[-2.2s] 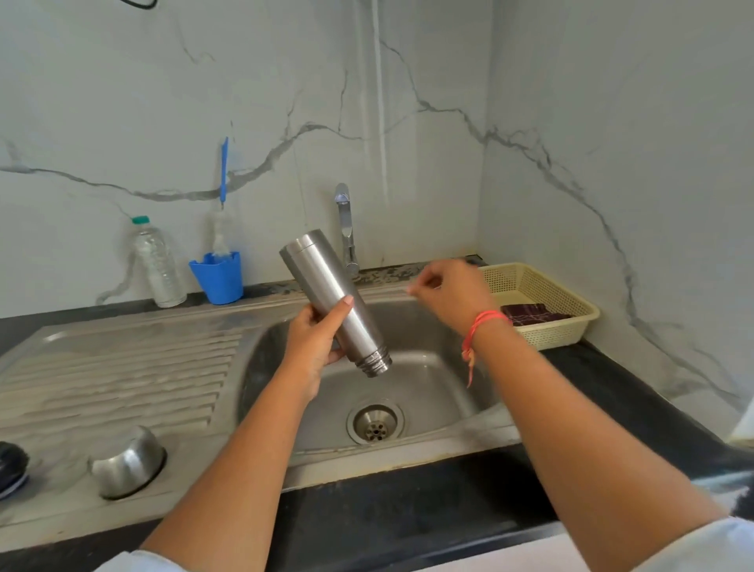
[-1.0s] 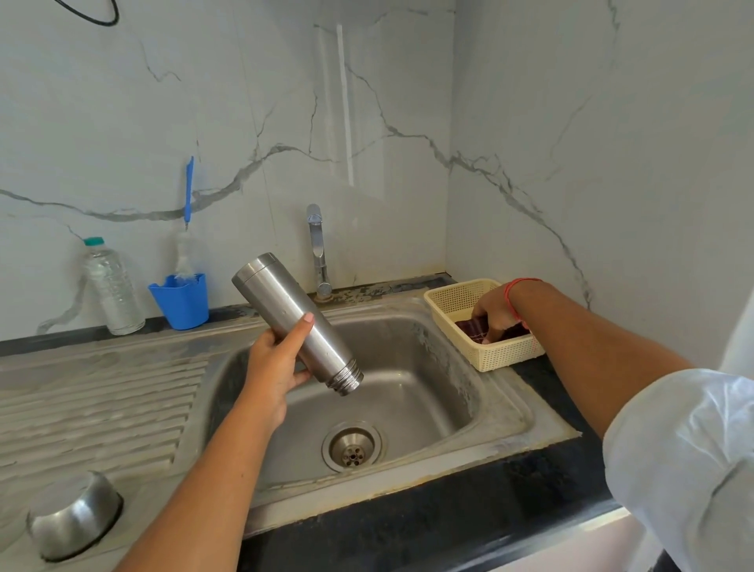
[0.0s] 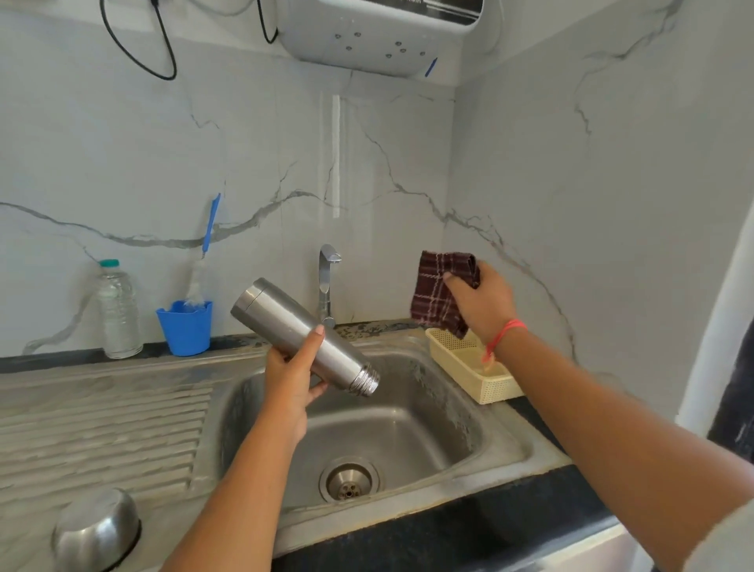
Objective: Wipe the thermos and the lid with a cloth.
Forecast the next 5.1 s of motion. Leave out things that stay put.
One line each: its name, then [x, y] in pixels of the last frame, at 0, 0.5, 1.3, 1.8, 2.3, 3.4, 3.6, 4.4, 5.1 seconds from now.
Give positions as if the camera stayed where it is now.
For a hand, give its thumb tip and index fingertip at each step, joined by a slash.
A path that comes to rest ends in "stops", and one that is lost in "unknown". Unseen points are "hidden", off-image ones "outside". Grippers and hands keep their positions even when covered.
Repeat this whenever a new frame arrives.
stainless steel thermos: [305, 337] [282, 333] [283, 338] [281, 352] [309, 328] [306, 328] [305, 334] [291, 335] [271, 362]
maroon checked cloth: [443, 291] [356, 363] [385, 368] [372, 369] [401, 389] [392, 394] [396, 368] [398, 394] [357, 380]
left hand: [320, 333]/[300, 328] [298, 319]/[285, 323] [310, 327]/[286, 330] [313, 333]/[298, 345] [340, 329]/[321, 326] [324, 322]/[316, 320] [323, 319]/[304, 323] [313, 319]/[291, 324] [292, 330]/[275, 349]
right hand: [450, 272]/[451, 268] [361, 327]/[338, 338] [338, 392]/[344, 341] [340, 401]/[338, 343] [351, 400]/[341, 369] [339, 394]/[331, 375] [346, 396]/[353, 353] [354, 355]/[328, 375] [327, 405]/[324, 351]

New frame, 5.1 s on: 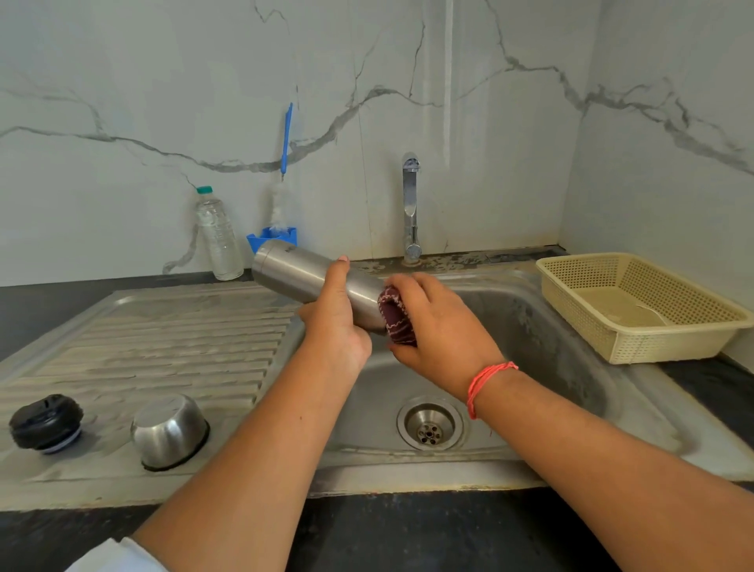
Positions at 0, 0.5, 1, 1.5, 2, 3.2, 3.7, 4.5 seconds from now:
stainless steel thermos: [333, 290] [358, 257] [378, 247] [377, 259] [375, 270] [384, 275] [357, 285] [384, 261]
maroon checked cloth: [396, 315] [440, 345] [441, 313] [450, 315] [461, 320] [447, 300] [397, 315] [481, 298]
left hand: [353, 254]/[342, 277] [379, 242]/[377, 247] [428, 281]/[402, 249] [410, 262]/[386, 240] [392, 258]/[385, 261] [415, 264]/[394, 259] [388, 259]/[366, 267] [406, 261]/[388, 247]
right hand: [392, 343]/[390, 280] [415, 300]/[388, 309] [462, 262]/[425, 272] [473, 255]/[450, 268] [488, 247]/[433, 280] [443, 252]/[456, 259] [389, 334]/[408, 265] [483, 246]/[432, 276]

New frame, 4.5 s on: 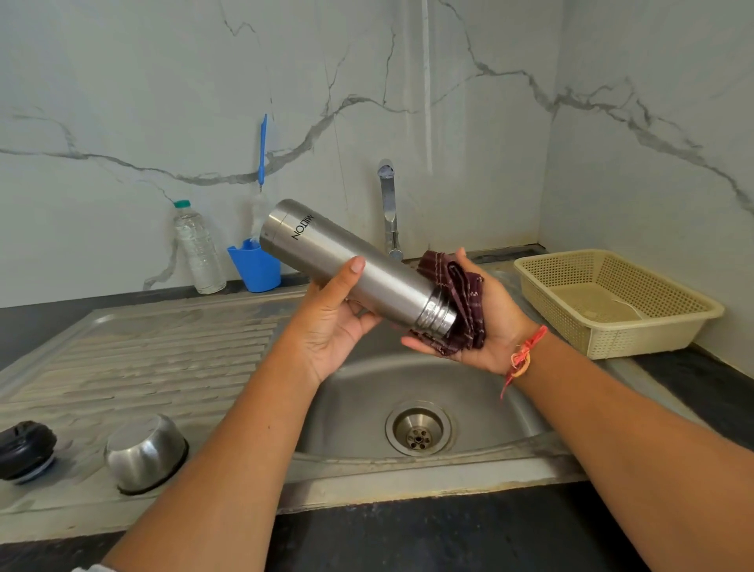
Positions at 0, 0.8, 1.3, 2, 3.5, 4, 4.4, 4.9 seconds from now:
stainless steel thermos: [358, 269] [350, 283] [365, 303] [352, 281] [375, 311] [434, 265] [416, 256] [448, 289]
maroon checked cloth: [457, 301] [406, 306] [405, 320] [391, 311] [411, 329] [452, 295] [443, 292] [490, 298]
left hand: [377, 268]/[364, 254] [341, 254]/[346, 261] [378, 273]/[380, 269] [375, 254]/[364, 262] [351, 228]/[369, 255] [447, 284]/[428, 265] [453, 314]/[408, 283] [433, 364]/[422, 304]
right hand: [456, 249]/[408, 281] [387, 346]/[399, 280] [372, 343]/[381, 309] [376, 354]/[394, 293] [376, 321]/[370, 320] [421, 273]/[419, 274] [434, 248]/[404, 264] [494, 235]/[448, 244]

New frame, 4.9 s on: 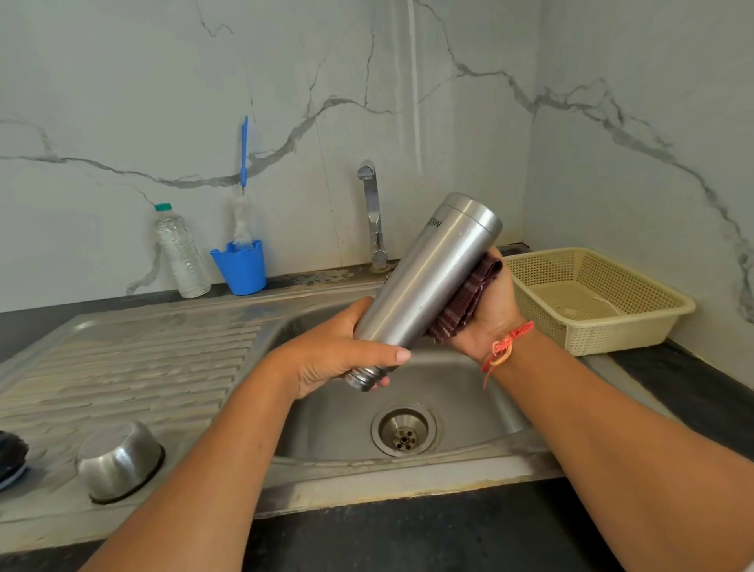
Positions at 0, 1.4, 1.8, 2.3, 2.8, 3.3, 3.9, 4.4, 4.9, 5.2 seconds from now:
stainless steel thermos: [424, 289] [367, 306] [383, 297] [390, 292] [414, 266] [393, 308] [408, 298] [413, 288] [421, 247] [441, 271]
maroon checked cloth: [467, 297] [392, 279] [408, 260] [408, 254] [443, 290] [485, 265] [457, 270] [448, 245] [439, 283] [481, 284]
left hand: [408, 365]/[400, 305] [359, 335]/[344, 292] [371, 330]/[351, 287] [399, 331]/[371, 306] [415, 325]/[400, 317] [365, 363]/[353, 319] [392, 332]/[363, 303] [397, 333]/[367, 298] [419, 329]/[376, 291] [413, 363]/[405, 333]
right hand: [470, 235]/[425, 244] [385, 282]/[400, 274] [417, 262]/[418, 253] [424, 253]/[417, 234] [465, 249]/[415, 253] [513, 215]/[458, 237] [383, 277]/[381, 269] [465, 237]/[456, 230] [463, 246]/[407, 246] [493, 234]/[447, 226]

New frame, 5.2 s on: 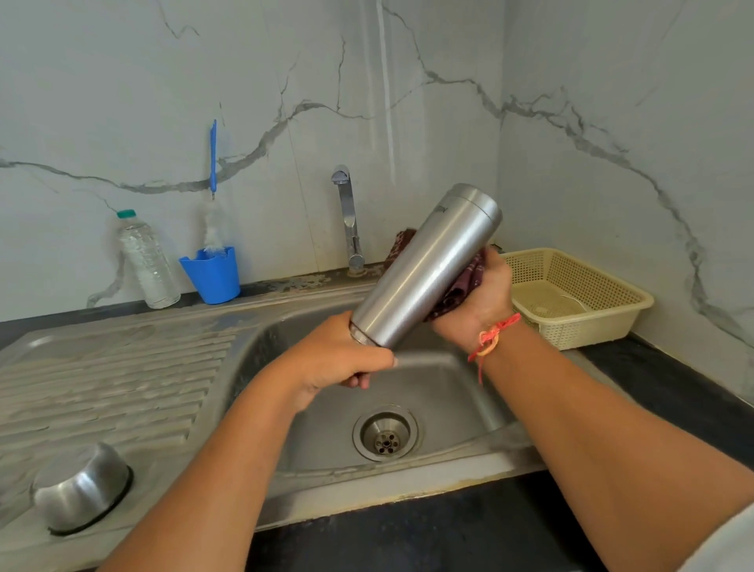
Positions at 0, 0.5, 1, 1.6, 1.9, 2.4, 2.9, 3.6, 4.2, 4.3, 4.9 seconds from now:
stainless steel thermos: [418, 274] [358, 322] [370, 306] [373, 296] [359, 284] [402, 268] [401, 296] [352, 303] [337, 323] [339, 329] [328, 328]
maroon checked cloth: [457, 285] [441, 288] [421, 272] [388, 271] [442, 289] [415, 291] [458, 283] [408, 264] [428, 316] [431, 327] [383, 280]
left hand: [394, 366]/[385, 336] [307, 376]/[303, 329] [309, 341]/[305, 307] [328, 330]/[322, 300] [302, 330]/[295, 295] [363, 340]/[345, 302] [356, 359]/[345, 317] [371, 348]/[334, 281] [328, 352]/[344, 291] [333, 352]/[349, 291] [342, 353]/[333, 288]
right hand: [467, 236]/[422, 229] [435, 235]/[404, 268] [398, 271]/[411, 274] [372, 269]/[387, 263] [458, 223]/[417, 250] [423, 233]/[415, 255] [445, 240]/[472, 249] [373, 259]/[391, 250] [408, 243]/[384, 286] [407, 253]/[385, 300] [366, 276]/[379, 260]

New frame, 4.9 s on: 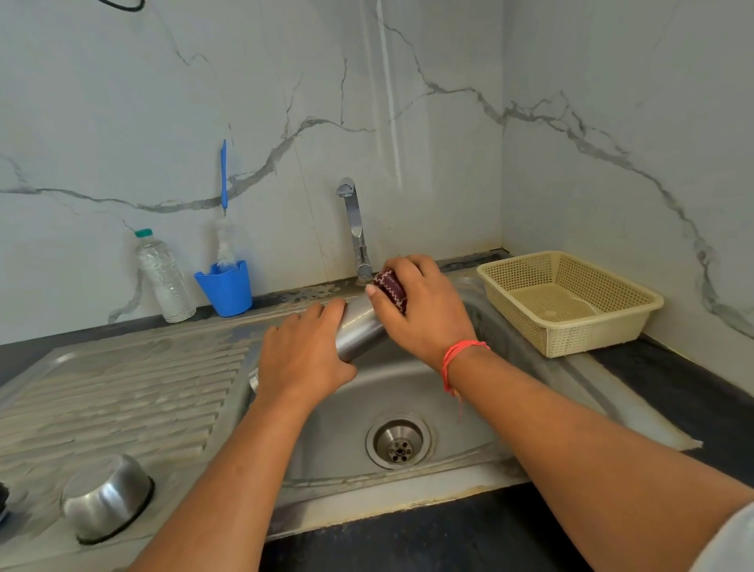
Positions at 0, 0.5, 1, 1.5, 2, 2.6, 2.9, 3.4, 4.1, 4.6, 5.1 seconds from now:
stainless steel thermos: [338, 337] [356, 331] [344, 329] [356, 329] [366, 306] [260, 275] [97, 280] [17, 366] [2, 417] outside outside
maroon checked cloth: [390, 289] [444, 330] [407, 277] [445, 301] [416, 312] [395, 312] [348, 321] [309, 344] [308, 350] stops
left hand: [352, 362]/[341, 298] [357, 354]/[366, 293] [360, 361]/[347, 296] [355, 357]/[363, 297] [384, 342]/[347, 286] [225, 302]/[262, 246] [26, 281]/[109, 253] outside/[28, 345] outside/[35, 390] outside/[33, 392] outside
right hand: [372, 286]/[385, 269] [422, 272]/[414, 300] [391, 268]/[398, 255] [435, 248]/[417, 273] [452, 262]/[395, 266] [413, 268]/[383, 270] [360, 261]/[325, 274] [309, 286]/[297, 312] [299, 294]/[296, 314] [291, 297]/[286, 319] [304, 302]/[298, 321]

